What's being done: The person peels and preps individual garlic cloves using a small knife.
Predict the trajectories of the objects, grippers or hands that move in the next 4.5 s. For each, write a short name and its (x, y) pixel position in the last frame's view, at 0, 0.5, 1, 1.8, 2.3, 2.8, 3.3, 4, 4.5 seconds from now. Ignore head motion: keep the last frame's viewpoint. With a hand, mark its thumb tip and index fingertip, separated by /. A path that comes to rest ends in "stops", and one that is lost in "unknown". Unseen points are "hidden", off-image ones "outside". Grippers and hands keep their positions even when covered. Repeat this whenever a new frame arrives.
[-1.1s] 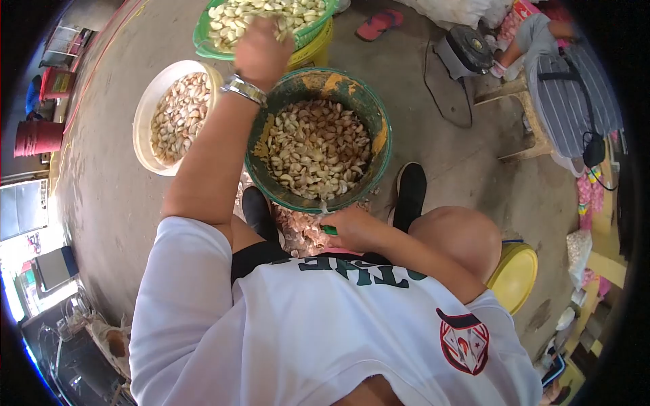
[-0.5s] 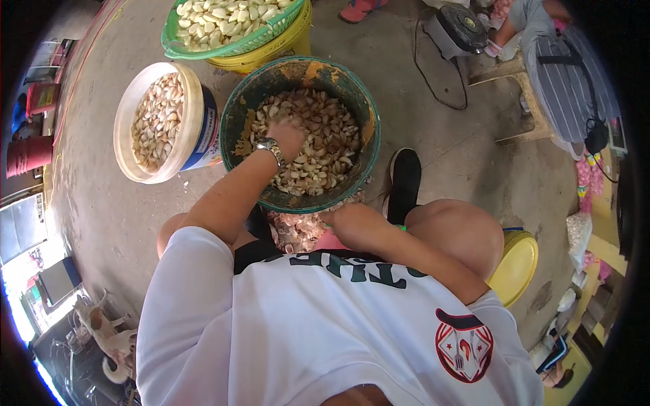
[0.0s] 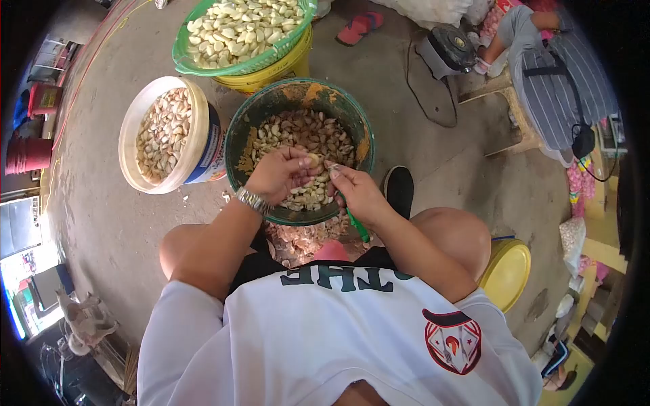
small green-handled knife: (350, 213) (333, 200) (308, 168) (325, 191) (311, 163) (327, 198) (331, 193) (330, 197) (312, 164)
garlic clove: (313, 159) (297, 160) (295, 160) (295, 153) (295, 154) (294, 151) (299, 156) stops
left hand: (309, 159)/(312, 155) (294, 163)/(295, 157) (296, 164)/(292, 159) (289, 156)/(289, 150) (291, 158)/(287, 157) (286, 154)/(287, 149) (292, 157)/(291, 150) (295, 156)/(298, 146) (301, 164)/(300, 152)
right hand: (333, 171)/(323, 172) (315, 169)/(307, 167) (307, 166)/(301, 167) (313, 162)/(305, 152) (309, 167)/(304, 153) (311, 166)/(305, 148) (315, 159)/(306, 152) (314, 164)/(304, 155) (309, 170)/(307, 155)

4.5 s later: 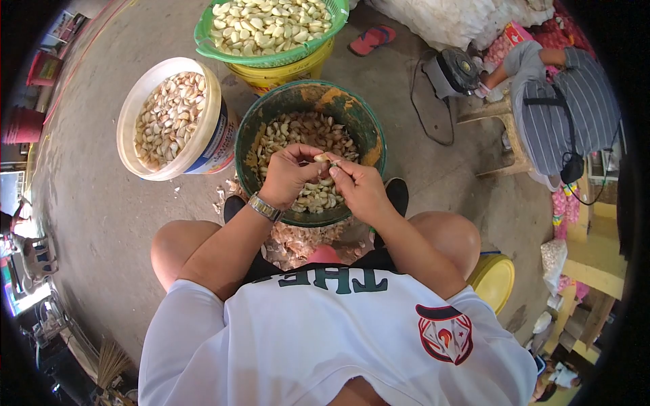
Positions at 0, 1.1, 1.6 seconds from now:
small green-handled knife: (334, 166) hidden (329, 249)
garlic clove: (321, 158) (295, 111) hidden
left hand: (322, 165)/(322, 153) (293, 112)/(294, 105) (304, 137)/(304, 134)
right hand: (332, 172)/(329, 156) (326, 260)/(322, 249) (334, 257)/(338, 252)

